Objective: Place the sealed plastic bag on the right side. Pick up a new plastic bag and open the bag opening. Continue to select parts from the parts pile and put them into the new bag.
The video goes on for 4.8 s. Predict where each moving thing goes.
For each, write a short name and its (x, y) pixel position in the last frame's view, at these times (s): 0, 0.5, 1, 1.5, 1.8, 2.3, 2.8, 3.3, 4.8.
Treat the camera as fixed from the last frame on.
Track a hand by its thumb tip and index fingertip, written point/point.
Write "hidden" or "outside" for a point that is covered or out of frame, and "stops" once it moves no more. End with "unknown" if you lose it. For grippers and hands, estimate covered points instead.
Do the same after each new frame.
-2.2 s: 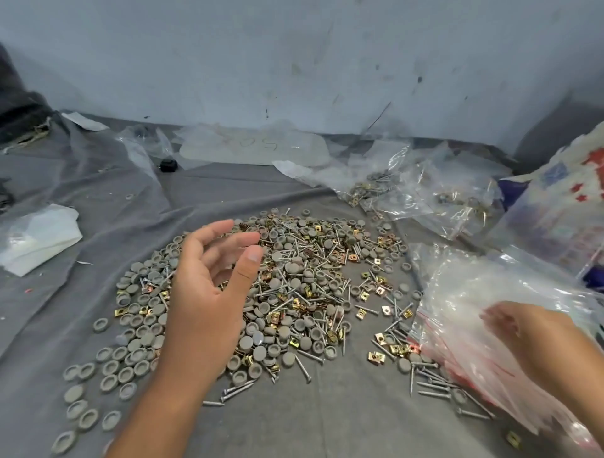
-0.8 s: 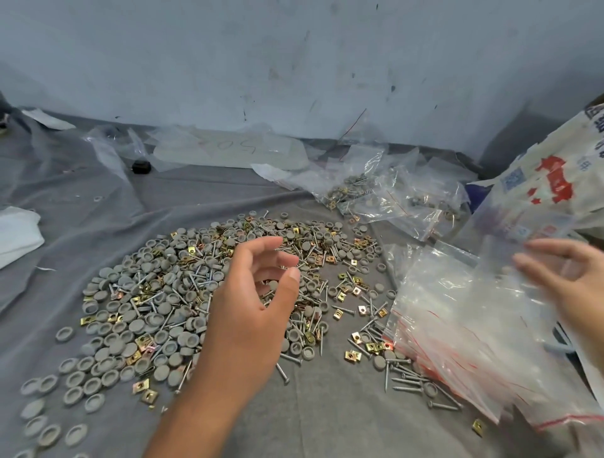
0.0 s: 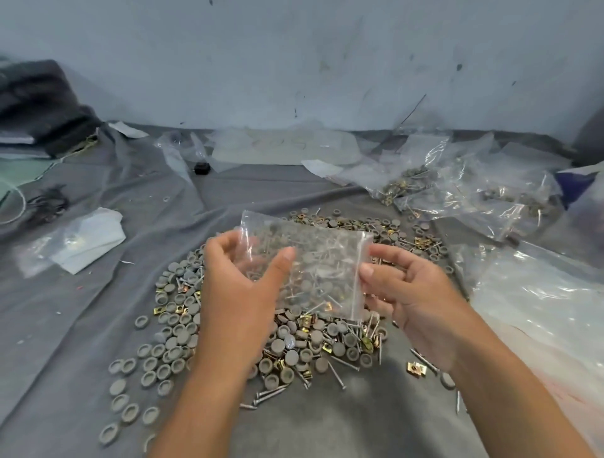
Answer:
clear zip bag with red seal: (304, 266) (312, 286) (291, 268) (269, 249) (264, 250) (276, 263) (309, 268) (309, 270) (264, 249)
grey plastic cap: hidden hidden hidden (290, 344) (291, 339) (305, 292) (331, 269) (324, 267) hidden
left hand: (292, 246)/(253, 234) (313, 294)/(315, 282) (248, 260)/(264, 257) (255, 266)/(267, 275) (257, 272)/(268, 277) (268, 276)/(281, 265) (290, 280)/(305, 270) (307, 283)/(311, 266) (272, 266)/(250, 225)
right hand: (363, 273)/(357, 250) (304, 281)/(326, 262) (277, 328)/(294, 310) (289, 340)/(273, 327) (294, 341)/(282, 327) (302, 306)/(306, 294) (330, 260)/(330, 255) (329, 273)/(325, 269) (306, 364)/(291, 341)

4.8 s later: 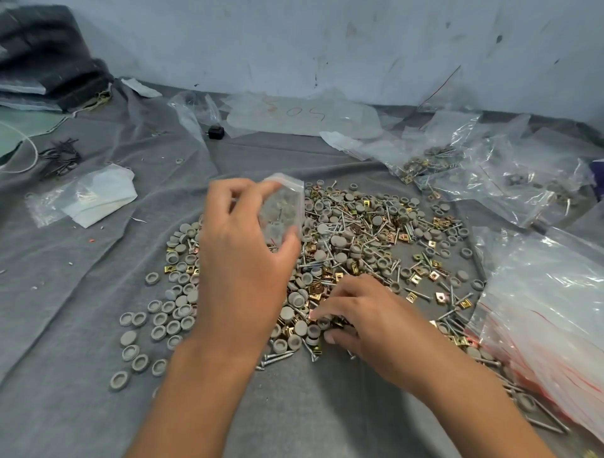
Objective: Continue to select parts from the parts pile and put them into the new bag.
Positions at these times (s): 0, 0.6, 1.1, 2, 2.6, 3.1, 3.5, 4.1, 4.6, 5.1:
clear zip bag with red seal: (283, 210) (296, 224) (303, 232) (317, 239) (293, 231) (308, 241) (316, 243) (298, 235) (309, 241) (308, 240)
grey plastic cap: hidden (324, 321) (329, 272) hidden hidden hidden hidden hidden hidden hidden
brass clip nut: hidden hidden hidden hidden hidden (343, 241) (324, 248) hidden hidden hidden
left hand: (291, 229)/(271, 183) (304, 243)/(291, 198) (310, 253)/(301, 204) (328, 260)/(326, 212) (299, 249)/(290, 203) (317, 258)/(310, 211) (329, 262)/(320, 215) (308, 253)/(298, 206) (320, 261)/(314, 212) (317, 259)/(311, 211)
right hand: (317, 332)/(302, 309) (308, 329)/(306, 325) (335, 278)/(334, 270) (321, 247)/(324, 232) (335, 292)/(333, 273) (349, 247)/(343, 238) (322, 255)/(334, 242) (325, 277)/(322, 266) (326, 241)/(324, 229) (339, 280)/(335, 266)

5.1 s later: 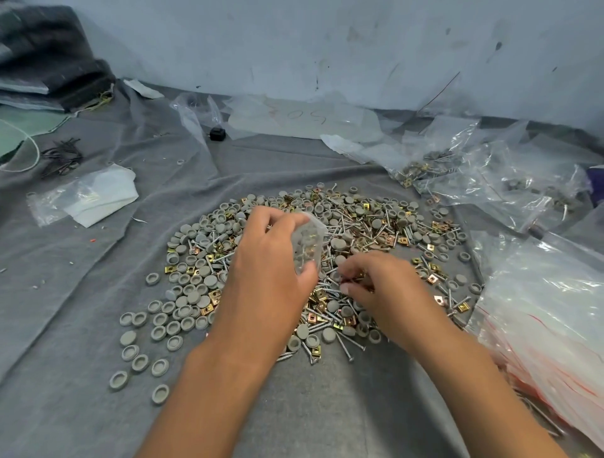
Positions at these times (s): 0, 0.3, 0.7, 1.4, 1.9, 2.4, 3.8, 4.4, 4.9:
brass clip nut: hidden (342, 283) (356, 239) hidden hidden hidden hidden hidden hidden
left hand: (317, 261)/(312, 213) (317, 260)/(310, 212) (322, 263)/(317, 217) (328, 259)/(324, 216) (312, 257)/(307, 212) (323, 262)/(316, 215) (324, 260)/(317, 215) (316, 259)/(307, 210) (313, 256)/(304, 208)
right hand: (339, 282)/(335, 267) (346, 285)/(335, 271) (354, 246)/(349, 228) (321, 250)/(324, 228) (314, 299)/(315, 294) (331, 247)/(335, 241) (336, 239)/(340, 232) (317, 288)/(319, 273) (338, 273)/(338, 279)

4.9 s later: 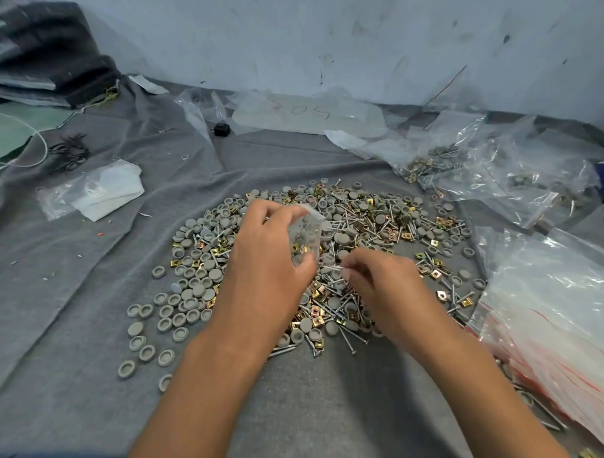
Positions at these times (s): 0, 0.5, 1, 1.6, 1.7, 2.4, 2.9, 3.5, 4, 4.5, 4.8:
clear zip bag with red seal: (306, 234) (318, 241) (318, 240) (313, 237) (313, 238) (309, 236) (312, 237) (318, 240) stops
silver screw: (332, 268) (321, 231) hidden hidden hidden hidden hidden hidden hidden hidden hidden
silver screw: hidden hidden hidden hidden hidden hidden hidden (357, 228) (331, 232) (330, 236) (326, 256)
left hand: (316, 250)/(307, 203) (331, 260)/(326, 210) (329, 258)/(325, 213) (324, 257)/(317, 211) (323, 256)/(316, 210) (319, 255)/(312, 205) (320, 255)/(315, 207) (328, 259)/(323, 211) stops
right hand: (341, 268)/(340, 273) (340, 232)/(333, 218) (333, 235)/(341, 228) (336, 285)/(333, 271) (338, 283)/(334, 272) (330, 273)/(332, 271) (333, 273)/(336, 273) (363, 236)/(375, 232) (338, 240)/(344, 240) (338, 242)/(346, 241) (335, 227)/(348, 235)

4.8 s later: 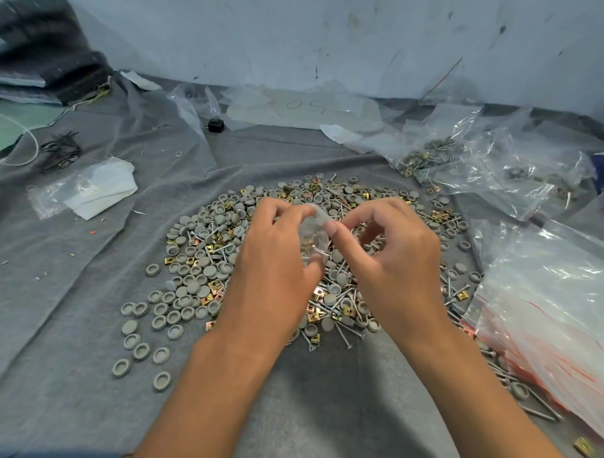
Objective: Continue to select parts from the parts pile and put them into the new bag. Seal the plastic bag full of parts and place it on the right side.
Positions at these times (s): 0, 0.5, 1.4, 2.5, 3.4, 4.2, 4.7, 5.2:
clear zip bag with red seal: (314, 235) (306, 231) (309, 231) (340, 240) (342, 253) (340, 258) (348, 268) (356, 264)
left hand: (326, 253)/(321, 206) (313, 246)/(310, 201) (315, 247)/(312, 201) (368, 267)/(356, 213) (325, 210)/(304, 171) (358, 232)/(336, 190) (360, 222)/(316, 196) (350, 220)/(332, 186)
right hand: (329, 222)/(342, 229) (315, 291)/(324, 286) (341, 232)/(342, 242) (379, 199)/(371, 196) (403, 211)/(422, 182) (366, 227)/(384, 191) (365, 229)/(389, 185) (378, 222)/(406, 188)

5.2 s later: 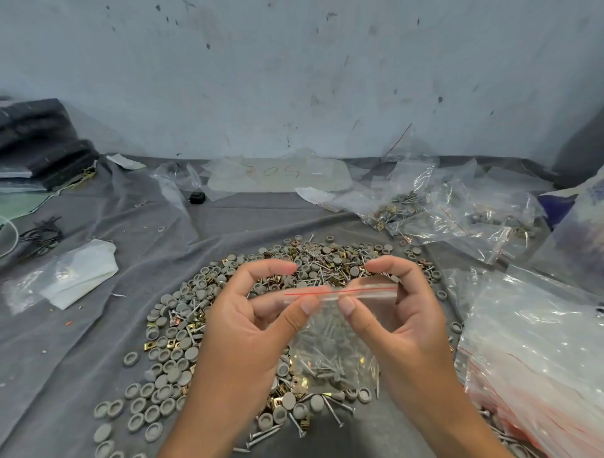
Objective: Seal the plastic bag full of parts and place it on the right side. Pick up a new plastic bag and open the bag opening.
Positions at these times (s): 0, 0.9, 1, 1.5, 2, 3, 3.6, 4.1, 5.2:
clear zip bag with red seal: (332, 338) (401, 187) stops
clear zip bag with red seal: hidden hidden hidden hidden hidden (319, 295) (325, 297) (272, 269) (289, 314)
left hand: (317, 305)/(297, 273) (257, 274)/(248, 253) (254, 276)/(247, 252) (267, 275)/(261, 258) (274, 279)/(268, 258) (353, 322)/(318, 299) (289, 293)/(296, 284) (224, 275)/(225, 249) (301, 337)/(299, 288)
right hand: (343, 302)/(365, 267) (414, 193)/(421, 191) (433, 225)/(435, 218) (528, 378)/(533, 351) (516, 376)/(513, 374) (311, 292)/(321, 271) (323, 304)/(339, 285) (293, 409)/(277, 393) (306, 329)/(304, 318)

